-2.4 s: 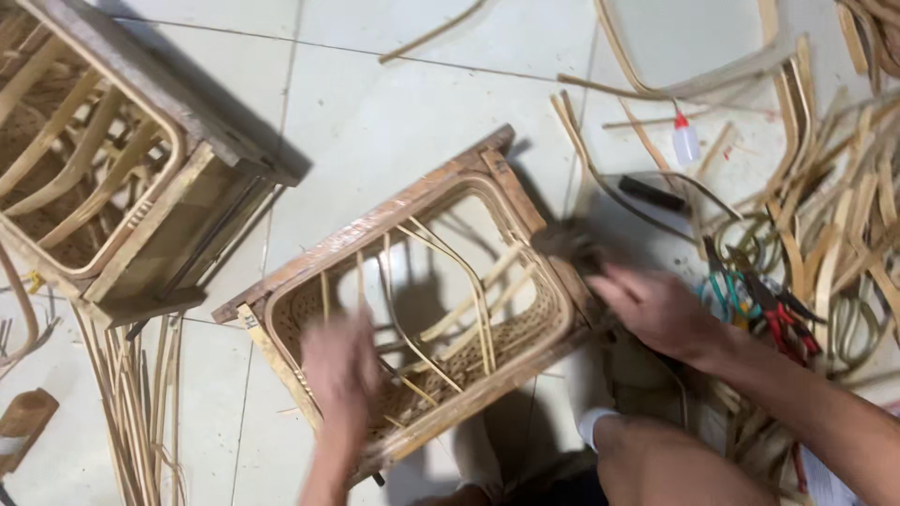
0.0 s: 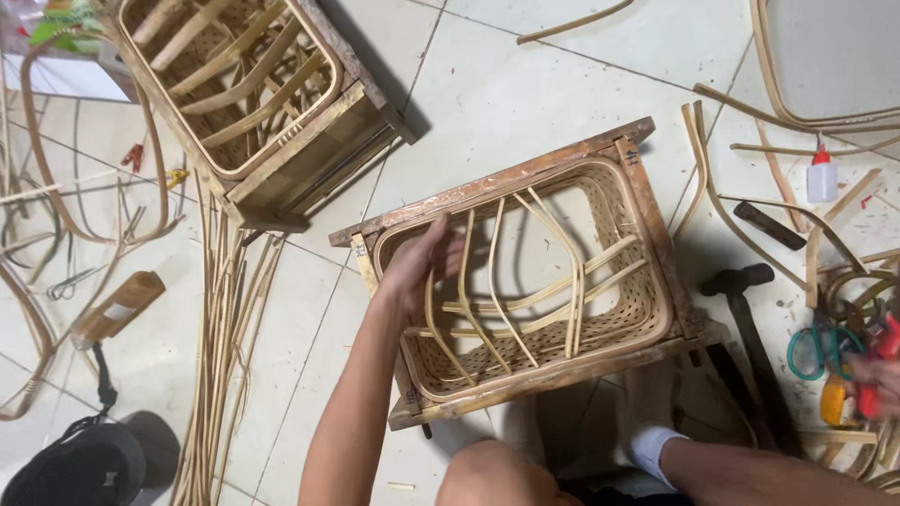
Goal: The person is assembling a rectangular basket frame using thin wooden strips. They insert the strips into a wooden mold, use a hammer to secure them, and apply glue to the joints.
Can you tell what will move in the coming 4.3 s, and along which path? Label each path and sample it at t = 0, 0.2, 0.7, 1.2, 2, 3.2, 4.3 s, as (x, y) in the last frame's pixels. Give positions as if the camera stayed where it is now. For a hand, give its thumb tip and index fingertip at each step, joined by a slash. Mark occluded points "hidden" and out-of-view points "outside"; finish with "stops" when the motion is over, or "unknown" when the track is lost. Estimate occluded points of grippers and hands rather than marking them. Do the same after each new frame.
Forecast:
wooden mold holding a woven basket with thin ribs: (523, 278) (502, 277) (499, 278) (501, 272) (511, 270) (506, 268) (489, 274)
red-handled pliers: (875, 368) (669, 297) (519, 253) (524, 240) (535, 258) (495, 249) (589, 208)
left hand: (443, 216)/(460, 234) (439, 207)/(456, 220) (429, 206)/(443, 213) (433, 205)/(445, 213) (427, 199)/(442, 213) (424, 205)/(441, 218) (377, 318)/(369, 306)
right hand: (832, 321)/(829, 285) (665, 346)/(636, 307) (524, 291)/(521, 266) (525, 284)/(523, 262) (530, 293)/(527, 282) (489, 274)/(493, 281) (594, 231)/(573, 233)

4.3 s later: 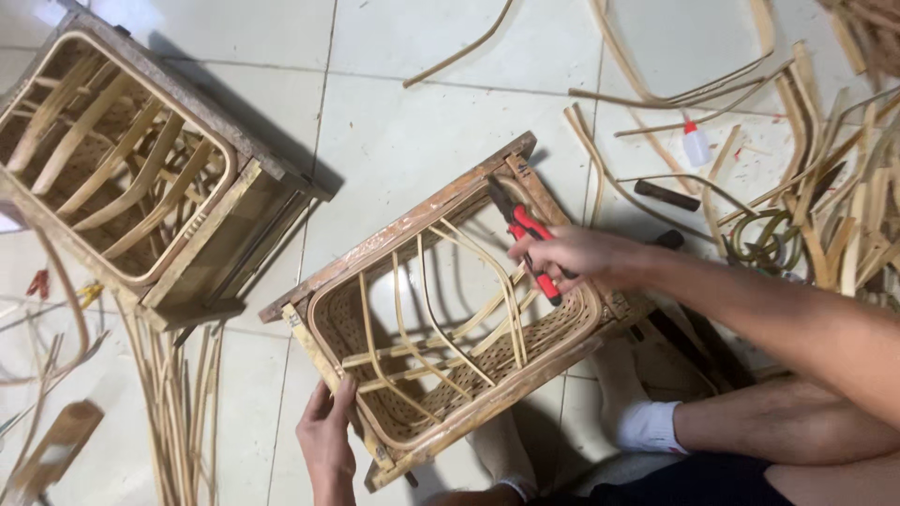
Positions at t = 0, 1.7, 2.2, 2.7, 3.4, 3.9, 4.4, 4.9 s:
wooden mold holding a woven basket with thin ribs: (450, 312) hidden hidden (441, 310) (449, 327) (441, 332) stops
red-handled pliers: (526, 236) (671, 244) (700, 280) stops
small glue bottle with red cap: (695, 146) (695, 146) (704, 131) (741, 131) (405, 289) (373, 292) (358, 297) (361, 293)
right hand: (533, 257)/(517, 261) (655, 272)/(673, 248) (674, 138)/(693, 130) (764, 136)/(693, 104) (428, 297)/(427, 268) (404, 299)/(401, 269) (391, 299)/(381, 273) (394, 292)/(385, 271)

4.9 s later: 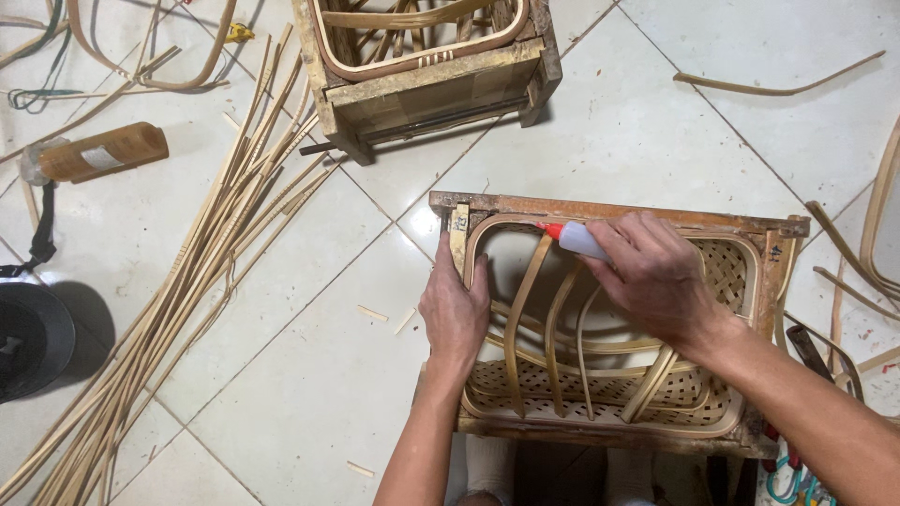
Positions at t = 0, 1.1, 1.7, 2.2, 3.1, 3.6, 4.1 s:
wooden mold holding a woven basket with thin ribs: (610, 326) (605, 333) (597, 335) (591, 334) (573, 328) (572, 328) (522, 317)
small glue bottle with red cap: (579, 240) (651, 258) (687, 266) (727, 271) (817, 283) (802, 358) (782, 382)
left hand: (481, 261)/(444, 233) (480, 263)/(446, 228) (477, 262)/(446, 229) (482, 260)/(445, 230) (480, 262)/(452, 233) (493, 257)/(467, 230) (404, 381)/(381, 343)
right hand: (586, 258)/(593, 233) (645, 278)/(654, 247) (676, 293)/(690, 262) (701, 291)/(716, 264) (768, 300)/(793, 275) (754, 374)/(751, 360) (746, 377)/(725, 382)

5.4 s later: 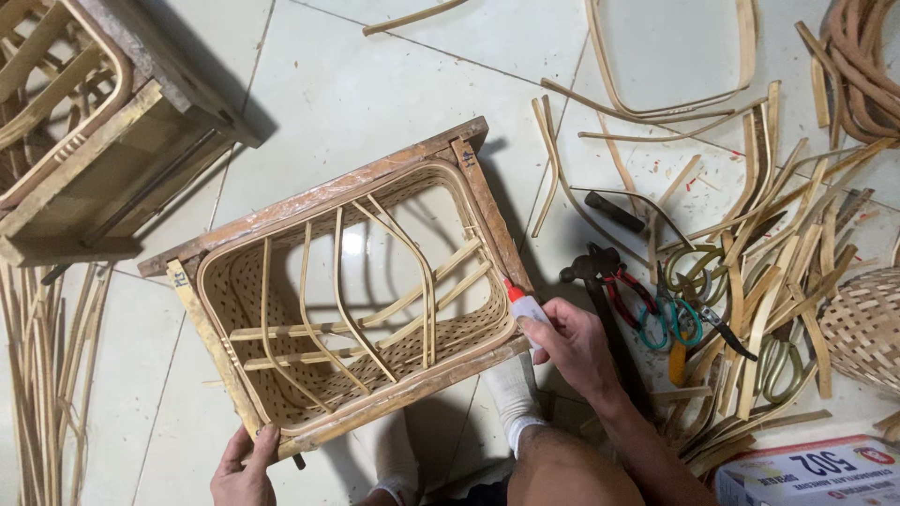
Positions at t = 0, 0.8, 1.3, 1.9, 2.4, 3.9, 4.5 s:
wooden mold holding a woven basket with thin ribs: (352, 299) (378, 281) (400, 286) (358, 288) (371, 290) (387, 281) (392, 283)
small glue bottle with red cap: (526, 309) (562, 348) (300, 365) (248, 389) (234, 358) (208, 315) (189, 292)
left hand: (273, 429)/(260, 417) (286, 425)/(264, 421) (307, 431)/(271, 429) (293, 432)/(263, 430) (294, 436)/(263, 433) (302, 428)/(270, 430) (302, 431)/(271, 431)
right hand: (529, 321)/(534, 330) (565, 368)/(564, 363) (318, 343)/(278, 351) (256, 372)/(235, 364) (261, 347)/(219, 340) (221, 282)/(195, 285) (195, 263)/(161, 266)

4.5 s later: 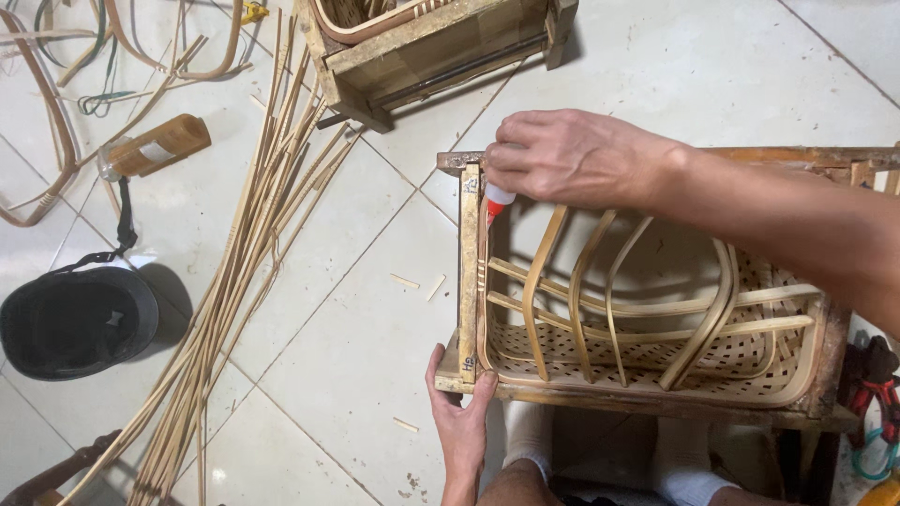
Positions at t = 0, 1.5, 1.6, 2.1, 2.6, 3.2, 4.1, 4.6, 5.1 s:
wooden mold holding a woven basket with thin ribs: (658, 288) (637, 256) (621, 264) (606, 229) (601, 190) (605, 185) (602, 180) (604, 178) (606, 168)
small glue bottle with red cap: (499, 195) outside (880, 236) (826, 354) (532, 287) (502, 297) (496, 236) (488, 200) (487, 179)
left hand: (493, 373)/(441, 347) (471, 298)/(450, 269) (453, 275)/(435, 249) (446, 162)/(444, 139) (502, 367)/(484, 319) (507, 357)/(485, 317) (506, 354)/(482, 315) stops
right hand: (523, 170)/(492, 155) (884, 219)/outside (871, 257)/(891, 230) (819, 381)/(825, 338) (560, 262)/(520, 260) (532, 267)/(485, 271) (522, 198)/(482, 201) (507, 167)/(473, 165) (506, 147)/(469, 148)

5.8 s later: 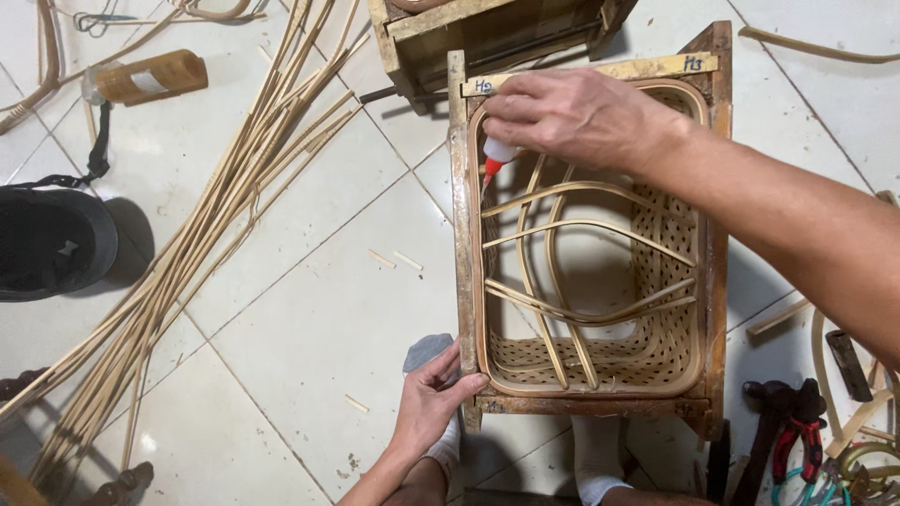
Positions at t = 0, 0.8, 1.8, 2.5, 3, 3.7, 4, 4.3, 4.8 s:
wooden mold holding a woven basket with thin ribs: (591, 236) (587, 242) (583, 250) (582, 233) (585, 232) (581, 230) (573, 228) stops
small glue bottle with red cap: (498, 152) (488, 119) (592, 101) (643, 335) (611, 424) (664, 428) (654, 422) (670, 422) (700, 421)
right hand: (522, 120)/(486, 114) (506, 95)/(486, 84) (606, 125)/(610, 87) (640, 363)/(630, 330) (620, 449)/(621, 409) (674, 459)/(677, 416) (666, 452)/(671, 414) (686, 453)/(688, 415) (712, 451)/(718, 413)

